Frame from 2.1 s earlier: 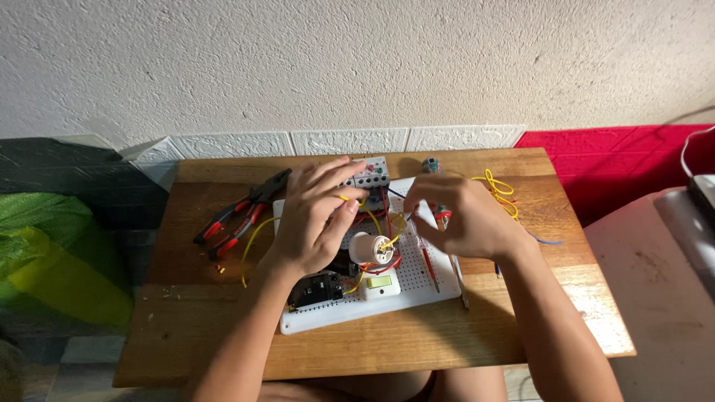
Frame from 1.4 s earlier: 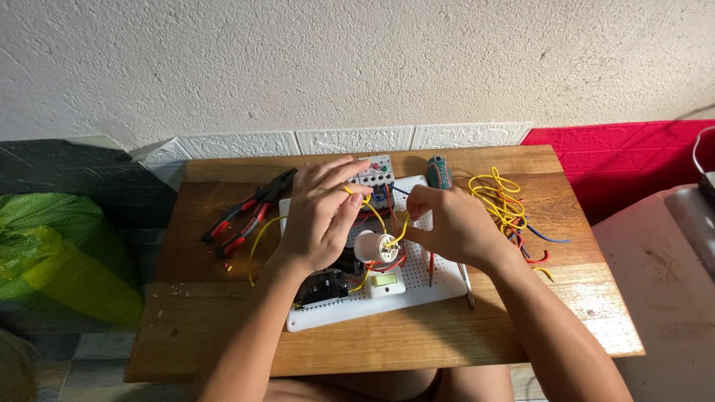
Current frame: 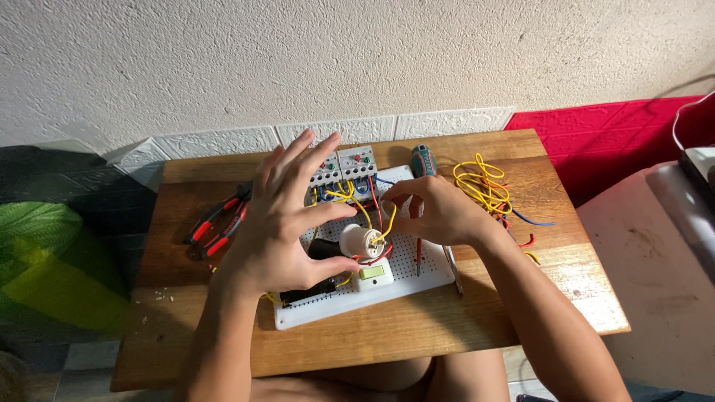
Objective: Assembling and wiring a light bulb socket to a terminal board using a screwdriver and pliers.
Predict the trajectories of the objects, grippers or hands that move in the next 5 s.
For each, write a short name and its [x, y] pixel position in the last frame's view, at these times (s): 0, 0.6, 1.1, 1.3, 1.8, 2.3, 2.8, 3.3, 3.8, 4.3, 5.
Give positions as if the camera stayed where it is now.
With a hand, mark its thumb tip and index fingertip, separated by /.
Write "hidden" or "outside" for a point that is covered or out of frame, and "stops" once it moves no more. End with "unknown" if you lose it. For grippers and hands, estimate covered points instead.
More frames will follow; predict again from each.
white light bulb socket: [361, 241] [362, 233] [373, 223] [372, 219] [376, 230] [378, 226] [365, 223] [362, 250] [372, 258] [416, 244] [454, 213]
round translucent socket cap: [387, 217] [394, 216] [395, 215] [396, 215] [401, 211] [402, 216] [396, 208] [397, 224] [402, 227] [414, 207] [419, 194]
left hand: [360, 267]/[353, 218] [360, 242]/[353, 224] [380, 238]/[357, 216] [377, 233]/[357, 207] [377, 246]/[373, 213] [383, 244]/[367, 214] [369, 240]/[361, 212] [328, 216]/[355, 203] [349, 209]/[358, 205] [375, 207]/[387, 204] [377, 213]/[374, 218]
right hand: [389, 225]/[380, 209] [389, 227]/[381, 214] [395, 233]/[398, 219] [393, 232]/[396, 216] [401, 222]/[402, 216] [402, 230]/[385, 204] [392, 225]/[383, 196] [390, 239]/[378, 212] [399, 243]/[387, 216] [422, 222]/[405, 198] [429, 213]/[412, 184]

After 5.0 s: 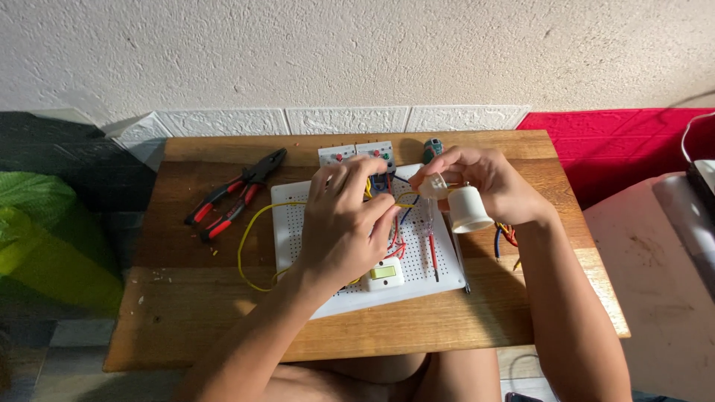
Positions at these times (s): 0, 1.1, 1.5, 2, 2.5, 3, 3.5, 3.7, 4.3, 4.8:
white light bulb socket: [468, 209] [462, 217] [455, 220] [453, 218] [446, 227] [409, 245] [408, 242] [408, 242] [384, 241] [390, 248]
round translucent socket cap: [433, 186] [426, 193] [421, 195] [419, 194] [416, 198] [411, 204] [407, 202] [406, 203] [395, 201] [402, 209]
left hand: [391, 203]/[388, 208] [382, 206]/[387, 211] [384, 206]/[388, 208] [385, 208]/[388, 212] [386, 207]/[390, 209] [369, 203]/[374, 202] [371, 199]/[376, 205] [375, 201]/[377, 205] [378, 207]/[398, 189] [393, 217]/[403, 196]
right hand: [442, 207]/[427, 177] [436, 215]/[420, 183] [429, 218]/[415, 184] [428, 213]/[414, 183] [429, 218]/[414, 184] [413, 224]/[406, 191] [406, 219]/[397, 191] [408, 217]/[399, 188] [398, 222]/[405, 186] [411, 197]/[405, 194]

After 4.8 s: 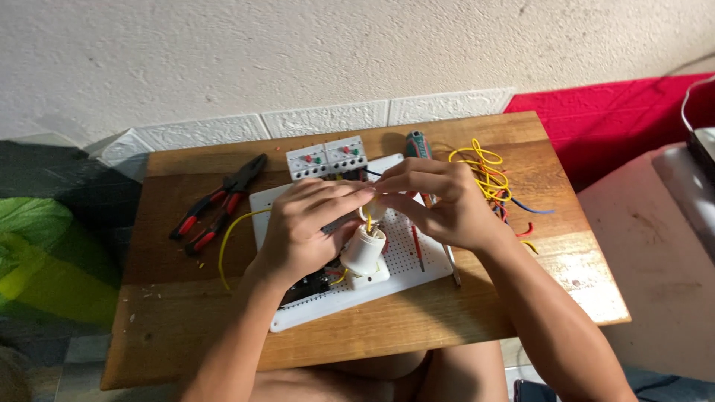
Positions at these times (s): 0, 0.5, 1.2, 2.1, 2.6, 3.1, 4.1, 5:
white light bulb socket: [363, 250] [364, 247] [345, 249] [329, 244] [334, 241] [312, 232] hidden [330, 241]
long yellow wire: [235, 222] [248, 218] [240, 225] [237, 225] [235, 225] [226, 224] [225, 241] [252, 234]
left hand: [366, 217]/[372, 196] [363, 213]/[367, 202] [353, 208]/[346, 215] [334, 212]/[344, 215] [340, 211]/[353, 201] [330, 211]/[345, 202] [325, 200]/[328, 209] [235, 227]/[217, 222]
right hand: [379, 197]/[372, 194] [386, 192]/[376, 195] [356, 207]/[357, 208] [343, 211]/[340, 212] [349, 200]/[350, 200] [343, 195]/[345, 196] [336, 201]/[328, 199] [346, 205]/[339, 207]

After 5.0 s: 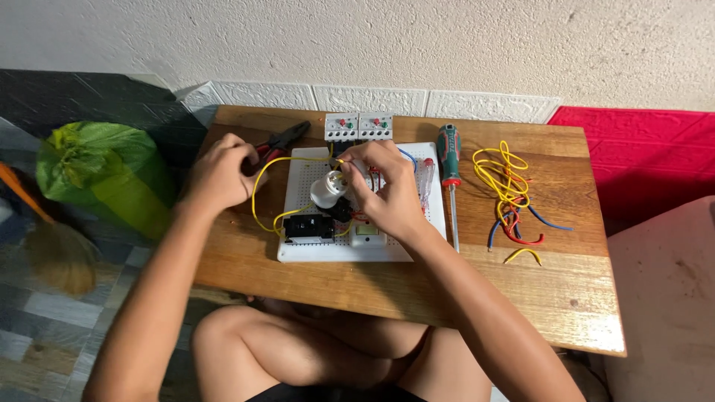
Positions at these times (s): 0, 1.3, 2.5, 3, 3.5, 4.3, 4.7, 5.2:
red and black pliers: [271, 146] [281, 177] [283, 172] [286, 171] [287, 176] [295, 194] [294, 195] [289, 194]
long yellow wire: [266, 166] [266, 184] [261, 205] [261, 202] [263, 212] [280, 163] stops
left hand: [266, 174]/[254, 166] [272, 212]/[228, 206] [271, 210]/[229, 198] [274, 208]/[229, 197] [275, 208]/[235, 201] [305, 216]/[277, 216] [307, 213]/[280, 218] [295, 212]/[267, 219]

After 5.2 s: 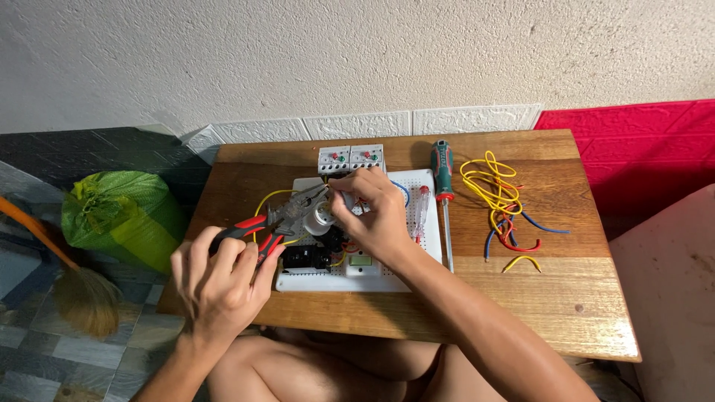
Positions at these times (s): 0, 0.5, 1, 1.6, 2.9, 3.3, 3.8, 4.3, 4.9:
white light bulb socket: [320, 218] [318, 217] [317, 220] [312, 222] [310, 199] [304, 201] [305, 205] [309, 203] [311, 203]
red and black pliers: [273, 226] [274, 225] [271, 227] [238, 217] [234, 225] stops
green and red screwdriver: [445, 195] [445, 195] [445, 195] [445, 195] [483, 150] [452, 167] [464, 170] [467, 166] [463, 161]
left hand: [280, 242]/[254, 252] [287, 240]/[261, 244] [279, 240]/[260, 248] [241, 234]/[232, 246] [321, 214]/[328, 190] [322, 211]/[328, 182] [321, 215]/[331, 186] [326, 215]/[335, 186] [327, 214]/[336, 186]
right hand: [332, 195]/[328, 189] [332, 192]/[329, 185] [331, 192]/[329, 188] [333, 194]/[326, 189] [541, 119]/[614, 55] [538, 158]/[536, 98] [532, 166]/[603, 123] [534, 161]/[613, 125] [529, 156]/[603, 110]

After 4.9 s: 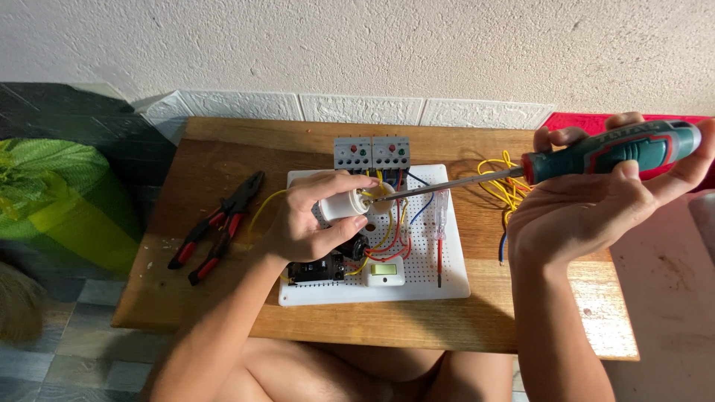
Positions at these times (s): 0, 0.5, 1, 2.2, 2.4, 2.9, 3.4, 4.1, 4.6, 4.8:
green and red screwdriver: [532, 169] [532, 169] [537, 170] [520, 159] [526, 161] [520, 150] [516, 147] [510, 139] stops
right hand: [614, 170]/[700, 128] [621, 168]/[694, 128] [616, 173]/[706, 127] [639, 138]/[627, 87] [670, 141]/[638, 84] [661, 129]/[657, 82] [652, 115]/[635, 82] [595, 111]/[643, 71] [592, 110]/[609, 80] [599, 130]/[610, 78]

